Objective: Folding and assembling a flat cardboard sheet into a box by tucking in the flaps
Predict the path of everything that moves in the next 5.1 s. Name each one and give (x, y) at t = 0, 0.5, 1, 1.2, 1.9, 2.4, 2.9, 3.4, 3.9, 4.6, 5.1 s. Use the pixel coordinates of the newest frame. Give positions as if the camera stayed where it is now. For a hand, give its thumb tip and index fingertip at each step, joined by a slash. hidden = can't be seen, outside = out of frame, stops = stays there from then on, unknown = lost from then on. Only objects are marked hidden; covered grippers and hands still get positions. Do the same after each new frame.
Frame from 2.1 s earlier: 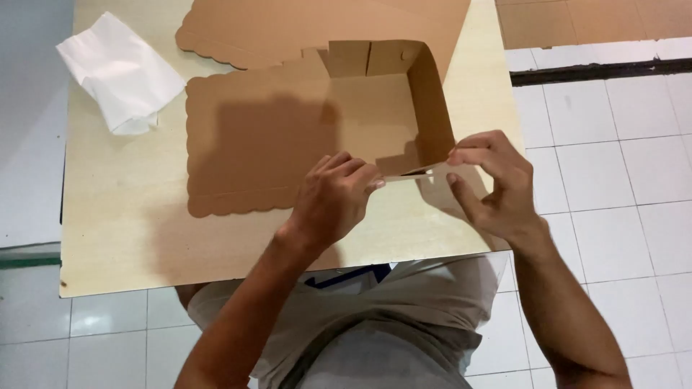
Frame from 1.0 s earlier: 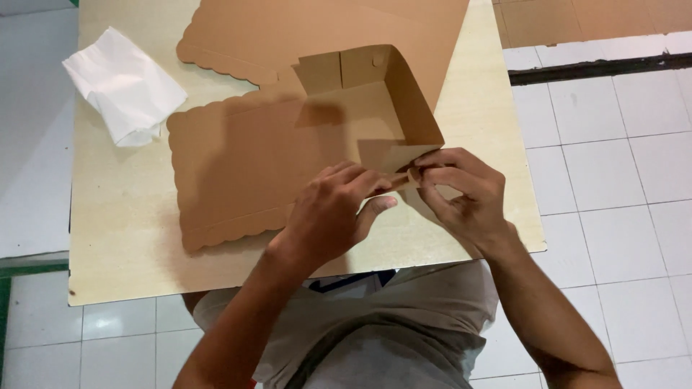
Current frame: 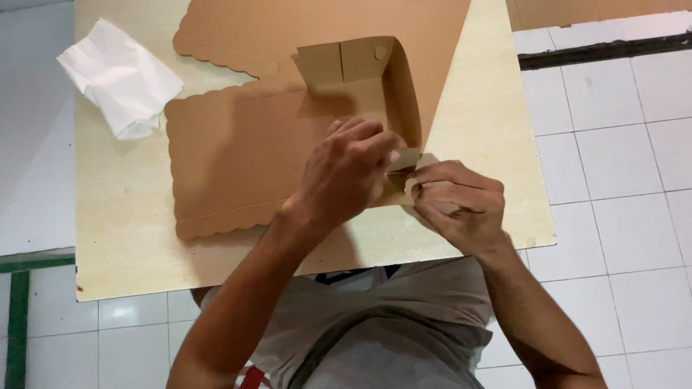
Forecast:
partly folded brown cardboard box: (303, 140) (296, 141) (296, 142) (294, 143) (294, 146) (289, 152) (286, 152) (279, 154) (279, 153) (265, 156) (261, 157)
left hand: (391, 157)/(395, 154) (387, 168)/(399, 165) (385, 167)/(392, 172) (386, 169)/(391, 170) (393, 175)/(391, 175) (382, 186)/(382, 184) (376, 180)/(379, 177) (371, 166)/(374, 170) (371, 170)/(373, 171) (353, 163)/(355, 164) (346, 160)/(352, 163)
right hand: (410, 192)/(415, 202) (396, 187)/(404, 197) (394, 191)/(402, 197) (393, 189)/(400, 197) (394, 188)/(401, 197) (389, 190)/(398, 200) (382, 187)/(393, 195) (376, 184)/(386, 191) (377, 179)/(389, 192) (369, 161)/(374, 183) (364, 158)/(367, 180)

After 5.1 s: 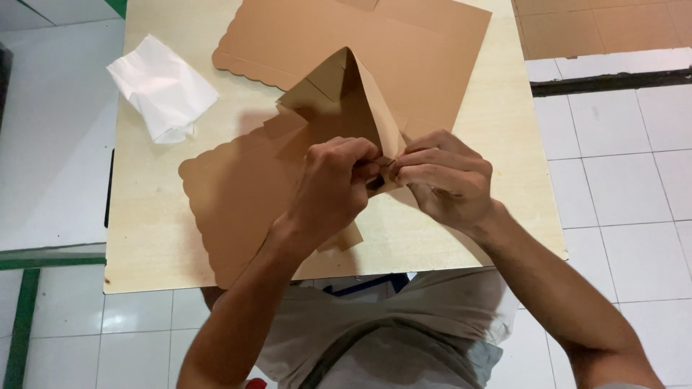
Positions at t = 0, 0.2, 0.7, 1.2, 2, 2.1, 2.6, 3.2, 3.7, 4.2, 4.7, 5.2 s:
partly folded brown cardboard box: (297, 160) (295, 160) (294, 160) (293, 162) (294, 163) (294, 164) (293, 165) (289, 172) (289, 174) (288, 170) stops
left hand: (373, 167)/(379, 170) (373, 166)/(379, 168) (367, 172)/(378, 173) (385, 175)/(384, 173) (384, 174)/(386, 173) (382, 175)/(384, 173) (381, 173)/(387, 167) (378, 176)/(384, 170) (374, 174)/(384, 169) (383, 176)/(386, 167) (382, 171)/(384, 169) (375, 165)/(383, 164)
right hand: (392, 165)/(395, 184) (394, 169)/(390, 180) (392, 176)/(393, 187) (395, 177)/(401, 192) (399, 172)/(404, 191) (397, 171)/(402, 190) (397, 172)/(401, 190) (398, 169)/(401, 189) (397, 172)/(403, 190) (389, 184)/(396, 193) (396, 181)/(401, 193) (400, 177)/(395, 182)

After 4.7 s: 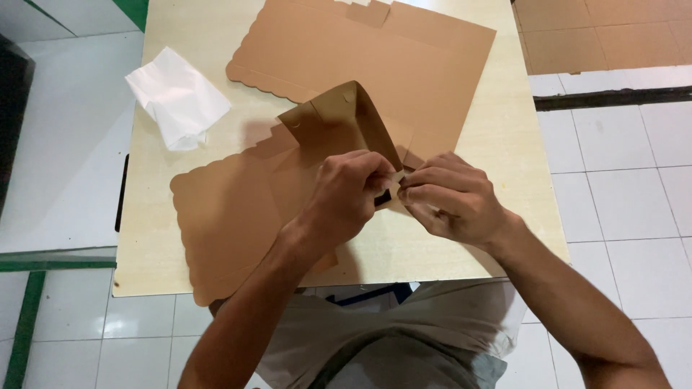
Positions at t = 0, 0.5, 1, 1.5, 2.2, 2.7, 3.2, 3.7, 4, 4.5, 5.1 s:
partly folded brown cardboard box: (298, 177) (297, 178) (298, 180) (293, 192) (293, 195) (293, 198) (293, 197) (293, 203) (293, 203) (291, 206) (289, 212)
right hand: (401, 192)/(407, 204) (406, 188)/(401, 192) (406, 188)/(400, 194) (406, 188)/(401, 197) (406, 187)/(401, 199) (408, 186)/(402, 194) (410, 180)/(404, 188) (401, 197)/(406, 204) stops

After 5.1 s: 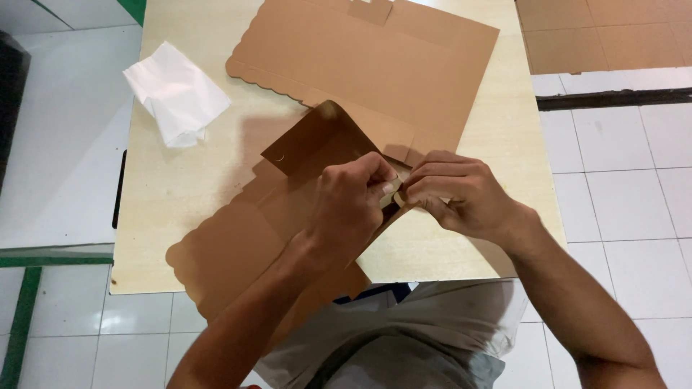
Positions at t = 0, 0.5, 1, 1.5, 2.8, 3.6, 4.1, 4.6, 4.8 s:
left hand: (389, 186)/(394, 180) (391, 190)/(391, 187) (390, 195)/(395, 187) (390, 196)/(395, 190) (387, 185)/(390, 184) (394, 199)/(381, 210) (398, 196)/(389, 206) (405, 197)/(380, 206) (406, 190)/(395, 202)
right hand: (400, 196)/(403, 203) (407, 190)/(404, 202) (406, 186)/(410, 207) (409, 186)/(411, 208) (406, 188)/(407, 199) (400, 218)/(405, 214) (401, 212)/(405, 216) (403, 208)/(408, 220) (404, 204)/(410, 215)

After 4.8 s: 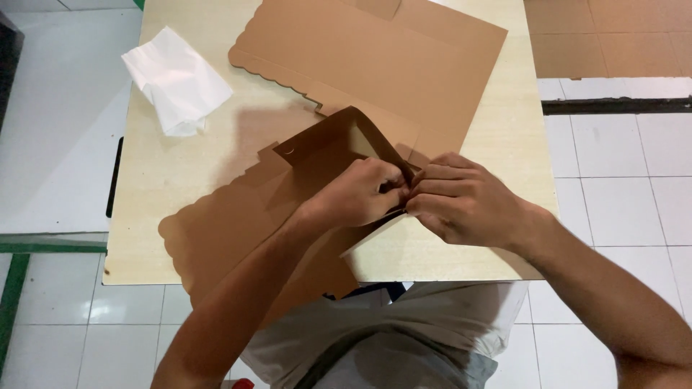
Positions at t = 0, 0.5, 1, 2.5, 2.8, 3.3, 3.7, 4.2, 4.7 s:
partly folded brown cardboard box: (290, 203) (314, 168) (313, 166) (311, 165) (312, 167) (310, 167) stops
left hand: (410, 189)/(399, 200) (389, 220)/(392, 211) (398, 207)/(393, 221) (404, 195)/(398, 207) (402, 198)/(401, 208) (401, 196)/(400, 207) (403, 195)/(401, 208) (393, 219)/(397, 207) (397, 210)/(399, 209)
right hand: (408, 203)/(414, 214) (416, 208)/(426, 224) (415, 211)/(425, 222) (409, 212)/(427, 225) (411, 204)/(421, 219) (409, 209)/(413, 219) (409, 208)/(414, 218) (414, 202)/(420, 216) (413, 196)/(417, 213)

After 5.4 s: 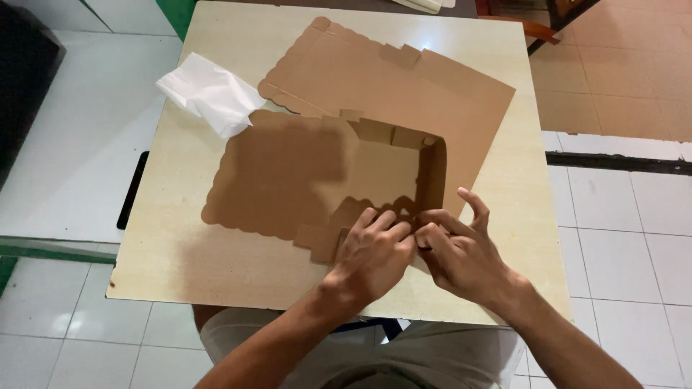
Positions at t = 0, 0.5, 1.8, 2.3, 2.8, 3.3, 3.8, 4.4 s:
partly folded brown cardboard box: (330, 184) (331, 181) (333, 182) (331, 183) (333, 187) (345, 190) (352, 175) (359, 169)
left hand: (405, 245)/(407, 248) (398, 245)/(405, 247) (324, 267)/(307, 231) (319, 277)/(292, 240) (312, 245)/(308, 234) (320, 230)/(310, 225) (337, 240)/(324, 232) (334, 245)/(305, 201)
right hand: (420, 243)/(424, 254) (423, 241)/(425, 249) (438, 268)/(451, 256) (391, 255)/(391, 248) (405, 281)/(396, 269) (395, 288)/(378, 281) (376, 288)/(362, 279) (357, 282)/(348, 272)

